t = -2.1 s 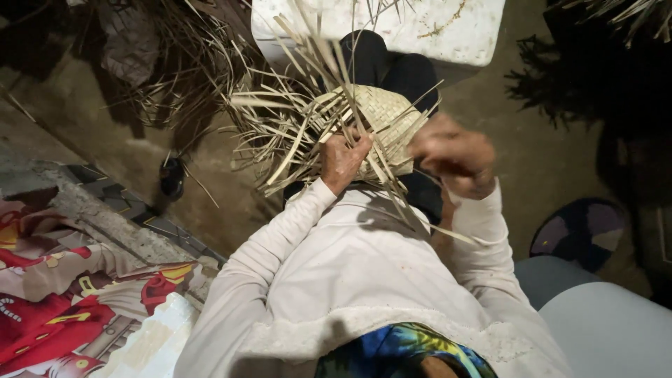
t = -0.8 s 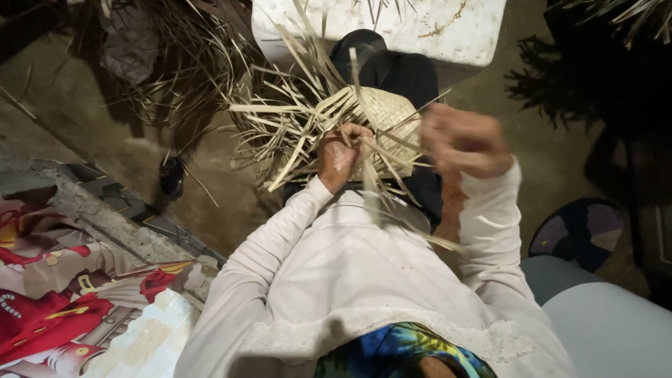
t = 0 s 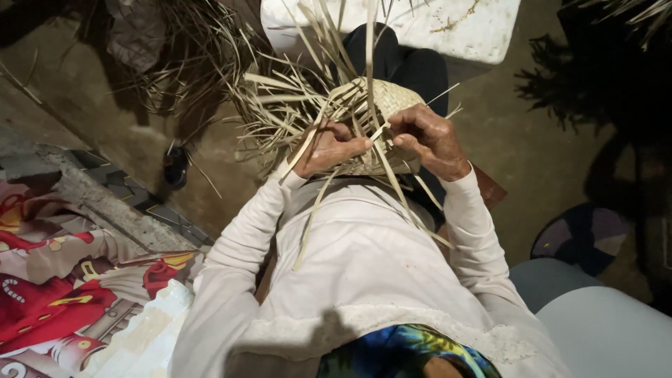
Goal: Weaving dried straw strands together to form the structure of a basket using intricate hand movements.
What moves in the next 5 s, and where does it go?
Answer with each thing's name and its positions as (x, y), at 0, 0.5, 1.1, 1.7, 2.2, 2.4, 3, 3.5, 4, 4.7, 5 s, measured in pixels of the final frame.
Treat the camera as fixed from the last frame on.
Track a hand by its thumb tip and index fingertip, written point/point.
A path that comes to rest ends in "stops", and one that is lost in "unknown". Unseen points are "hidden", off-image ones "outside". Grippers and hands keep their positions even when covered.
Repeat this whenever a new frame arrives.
left hand: (371, 144)/(354, 151) (359, 140)/(348, 148) (361, 151)/(357, 153) (359, 144)/(360, 148) (355, 143)/(356, 145) (355, 141)/(355, 143) (351, 154)/(356, 151) (346, 160)/(353, 152) (355, 156)/(358, 154) (353, 160)/(356, 159) (359, 156)/(362, 153)
right hand: (392, 139)/(391, 122) (387, 138)/(386, 124) (387, 136)/(388, 126) (362, 133)/(367, 132) (365, 136)/(374, 135) (363, 144)/(371, 144) (359, 145)/(368, 150) (362, 146)/(362, 149) (366, 151)/(373, 147) (361, 146)/(365, 147) (357, 144)/(365, 143)

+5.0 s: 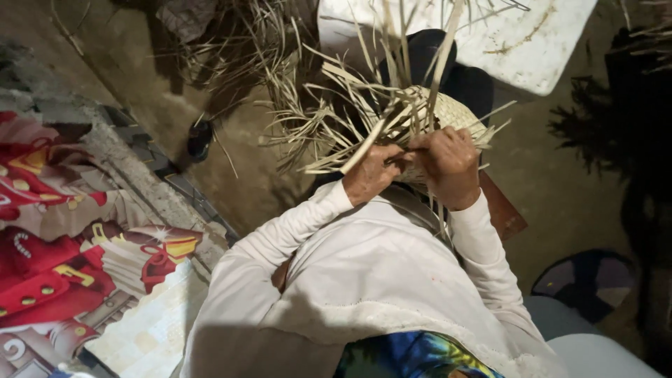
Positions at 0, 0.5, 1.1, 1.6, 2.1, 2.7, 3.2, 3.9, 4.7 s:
left hand: (399, 162)/(404, 159) (410, 167)/(424, 156) (427, 148)/(417, 149) (408, 155)/(407, 153) (406, 155)/(404, 151) (401, 157)/(399, 151) (407, 155)/(409, 150) (413, 156)/(416, 155) (416, 154)/(412, 157)
right hand: (408, 149)/(415, 150) (432, 158)/(437, 166) (444, 155)/(442, 151) (433, 158)/(433, 157) (436, 156)/(434, 154) (429, 156)/(427, 155) (415, 158)/(425, 161) (421, 176)/(422, 179) (428, 156)/(425, 159)

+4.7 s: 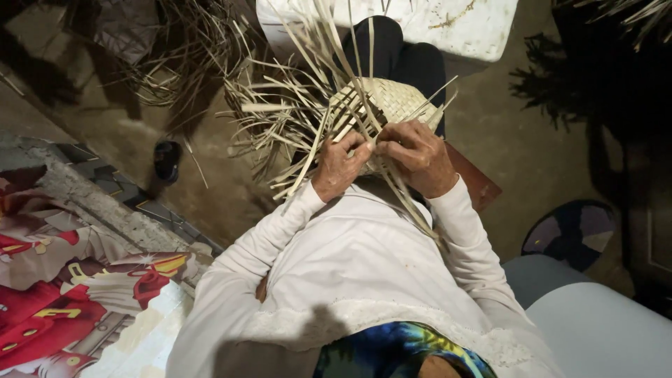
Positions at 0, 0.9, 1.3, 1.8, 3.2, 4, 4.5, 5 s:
partly woven straw basket: (373, 113) (371, 118) (373, 118) (373, 119) (368, 122) (390, 81) (387, 79) (404, 73)
left hand: (370, 143)/(368, 147) (351, 137)/(369, 138) (378, 145)/(371, 149) (383, 142)/(372, 145) (376, 155)/(374, 158) (391, 111)/(388, 109) (358, 125)/(377, 116) (416, 109)/(409, 105)
right hand: (378, 144)/(377, 147) (378, 142)/(380, 135) (382, 152)/(386, 153) (400, 177)/(399, 168) (374, 140)/(383, 138) (397, 147)/(401, 138) (423, 100)/(411, 77) (411, 116)/(413, 120)

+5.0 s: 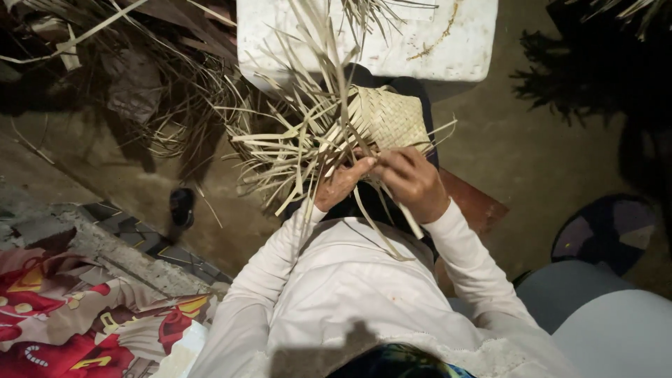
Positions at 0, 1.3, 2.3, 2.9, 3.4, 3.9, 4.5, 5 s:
left hand: (385, 156)/(381, 149) (338, 145)/(339, 147) (379, 153)/(373, 148) (333, 141)/(346, 146) (349, 147)/(351, 141) (349, 161)/(347, 152) (328, 145)/(345, 141) (359, 165)/(355, 150)
right hand: (372, 171)/(377, 172) (381, 161)/(372, 150) (390, 183)/(388, 155) (361, 168)/(362, 151) (345, 157)/(349, 161) (353, 161)/(358, 164) (360, 159)/(359, 157) (356, 166)/(359, 167)

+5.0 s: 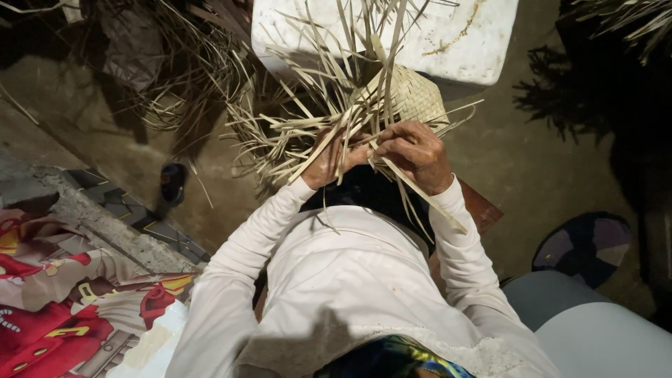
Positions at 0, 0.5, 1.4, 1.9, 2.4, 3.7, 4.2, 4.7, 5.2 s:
left hand: (378, 151)/(375, 137) (366, 130)/(370, 119) (374, 138)/(374, 132) (380, 140)/(383, 132) (376, 148)/(380, 137) (375, 143)/(375, 136) (381, 146)/(378, 139) (380, 142)/(373, 132) (379, 140)/(372, 133)
right hand: (378, 151)/(381, 153) (382, 142)/(379, 137) (381, 140)/(384, 128) (377, 150)/(378, 134) (376, 144)/(375, 149) (373, 143)/(372, 145) (378, 140)/(381, 142) (381, 149)/(383, 153) (373, 136)/(375, 141)

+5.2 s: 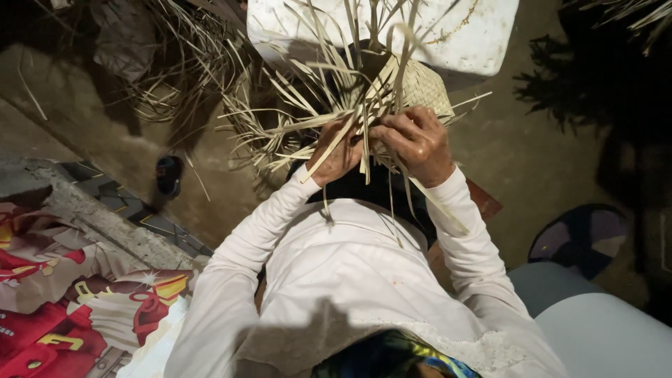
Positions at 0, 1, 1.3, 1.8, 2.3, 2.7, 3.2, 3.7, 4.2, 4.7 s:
left hand: (381, 132)/(373, 125) (375, 132)/(368, 135) (379, 132)/(368, 136) (376, 134)/(366, 140) (377, 131)/(369, 136) (374, 130)/(372, 131) (376, 130)/(368, 137) (380, 136)/(376, 134) stops
right hand: (374, 128)/(376, 133) (377, 133)/(378, 136) (373, 137)/(376, 139) (374, 140)/(377, 142) (375, 134)/(383, 141) (372, 141)/(378, 144) (382, 135)/(390, 143) (396, 132)/(399, 134) (394, 134)/(405, 134) (390, 132)/(399, 134)

